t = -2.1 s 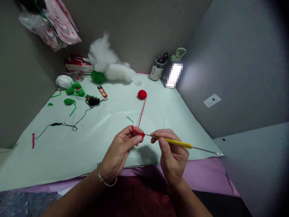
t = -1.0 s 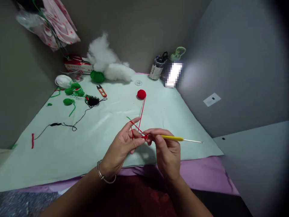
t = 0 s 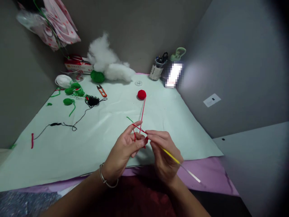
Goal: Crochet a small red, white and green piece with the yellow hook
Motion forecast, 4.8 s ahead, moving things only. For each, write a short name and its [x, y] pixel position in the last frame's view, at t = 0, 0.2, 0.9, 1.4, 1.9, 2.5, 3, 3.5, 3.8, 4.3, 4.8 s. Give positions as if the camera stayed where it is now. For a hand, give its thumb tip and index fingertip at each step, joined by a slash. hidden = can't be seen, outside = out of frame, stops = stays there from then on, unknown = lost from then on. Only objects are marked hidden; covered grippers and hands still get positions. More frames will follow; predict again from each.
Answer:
yellow crochet hook: [171, 156] [173, 135] [173, 154] [170, 146] [178, 145] [166, 150] [177, 136] [174, 139] [173, 138] [172, 140] [171, 142]
small red crochet piece: [146, 140] [145, 139] [145, 138] [145, 139] [142, 136] [144, 139] [142, 136] [145, 137] [142, 136] stops
left hand: [150, 138]/[143, 122] [148, 136]/[145, 122] [145, 135]/[145, 126] [147, 137]/[146, 127] [143, 133]/[143, 125] [146, 135]/[146, 125] [143, 135]/[144, 128] [146, 136]/[147, 125] [142, 135]/[142, 127] [145, 139]/[138, 121] [146, 137]/[145, 125]
right hand: [152, 141]/[147, 136] [161, 135]/[155, 135] [153, 144]/[147, 138] [150, 141]/[144, 137] [160, 138]/[155, 136] [148, 141]/[143, 136] [165, 134]/[159, 134] [157, 136]/[152, 135] [156, 136]/[149, 138] unknown

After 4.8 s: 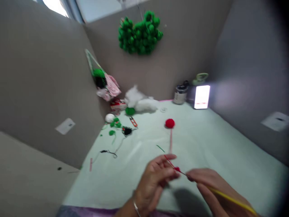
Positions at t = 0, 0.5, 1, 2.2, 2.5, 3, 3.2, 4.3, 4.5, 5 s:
yellow crochet hook: [214, 183] [214, 187] [222, 201] [206, 209] [222, 182] [218, 185] [217, 175] [194, 211] [225, 194] [217, 182]
small red crochet piece: [177, 170] [181, 175] [183, 177] [177, 174] [176, 174] [186, 176] [183, 178] [174, 172] [179, 173] [180, 176]

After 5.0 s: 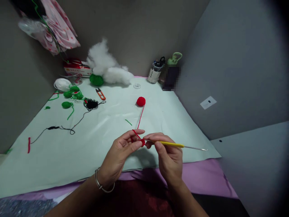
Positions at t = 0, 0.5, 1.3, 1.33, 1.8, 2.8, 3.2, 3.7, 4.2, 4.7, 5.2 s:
yellow crochet hook: [171, 144] [175, 150] [165, 139] [165, 139] [163, 138] [170, 145] [166, 147] [163, 143] [161, 144] stops
small red crochet piece: [143, 143] [140, 140] [146, 142] [145, 142] [147, 145] [147, 145] [144, 145] [143, 144] [141, 147] stops
left hand: [144, 140]/[144, 132] [143, 138]/[143, 131] [145, 140]/[145, 130] [145, 141]/[145, 131] [146, 145]/[147, 135] [143, 143]/[146, 132] [145, 143]/[146, 132] [142, 141]/[141, 131] [139, 143]/[142, 132] [137, 148]/[145, 134] [137, 145]/[143, 132]
right hand: [154, 141]/[148, 140] [158, 144]/[152, 141] [152, 138]/[149, 135] [151, 138]/[148, 136] [148, 141]/[152, 141] [148, 143]/[151, 144] [145, 144]/[145, 145] [143, 142]/[147, 142] [142, 145]/[145, 146] stops

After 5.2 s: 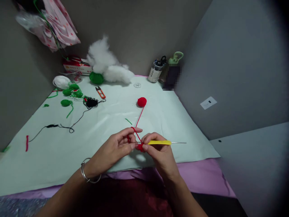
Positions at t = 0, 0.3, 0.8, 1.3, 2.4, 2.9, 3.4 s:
yellow crochet hook: [159, 143] [159, 144] [159, 142] [158, 142] [161, 142] [162, 151] [164, 154]
small red crochet piece: [141, 147] [140, 148] [142, 147] [142, 147] [143, 142] [142, 140] [141, 142]
left hand: [138, 145]/[144, 132] [138, 146]/[144, 132] [133, 143]/[141, 130] [135, 142]/[142, 130] [139, 137]/[137, 128] [141, 138]/[141, 131] [140, 138]/[138, 122]
right hand: [141, 145]/[145, 145] [140, 146]/[143, 146] [141, 146]/[145, 145] [141, 145]/[145, 144] [144, 140]/[148, 140] [143, 141]/[144, 143] [145, 143]/[139, 142]

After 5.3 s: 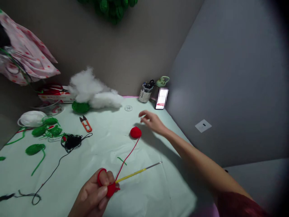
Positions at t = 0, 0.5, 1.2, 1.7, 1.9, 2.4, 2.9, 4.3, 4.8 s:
yellow crochet hook: hidden [131, 192] [41, 191] hidden outside outside outside outside outside
small red crochet piece: hidden [108, 212] outside outside outside outside outside outside outside
red yarn ball: [135, 133] [119, 157] outside [106, 131] stops
right hand: [144, 118]/[140, 115] outside/[113, 183] outside unknown

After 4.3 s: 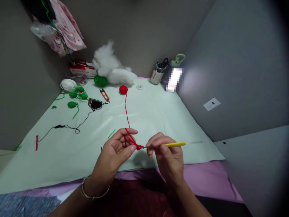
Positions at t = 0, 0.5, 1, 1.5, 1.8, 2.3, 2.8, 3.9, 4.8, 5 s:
yellow crochet hook: [173, 145] [165, 141] [158, 137] [159, 137] [160, 137] [165, 148] [154, 173] [150, 168] [164, 145] [166, 138]
small red crochet piece: [139, 147] [145, 147] [143, 143] [143, 141] [142, 141] [139, 143] [142, 144] [138, 142] [141, 145] [138, 145]
left hand: [138, 143]/[136, 133] [139, 144]/[136, 125] [139, 141]/[134, 123] [139, 139]/[130, 117] [138, 138]/[131, 119] [136, 136]/[136, 123] [142, 142]/[139, 126] [141, 139]/[139, 127] [143, 141]/[141, 128] [141, 141]/[142, 129]
right hand: [158, 145]/[150, 147] [155, 140]/[148, 143] [152, 135]/[146, 138] [153, 134]/[146, 135] [154, 134]/[147, 135] [147, 143]/[141, 140] [144, 150]/[139, 143] [140, 150]/[136, 141] [150, 141]/[145, 142] [158, 135]/[153, 137]

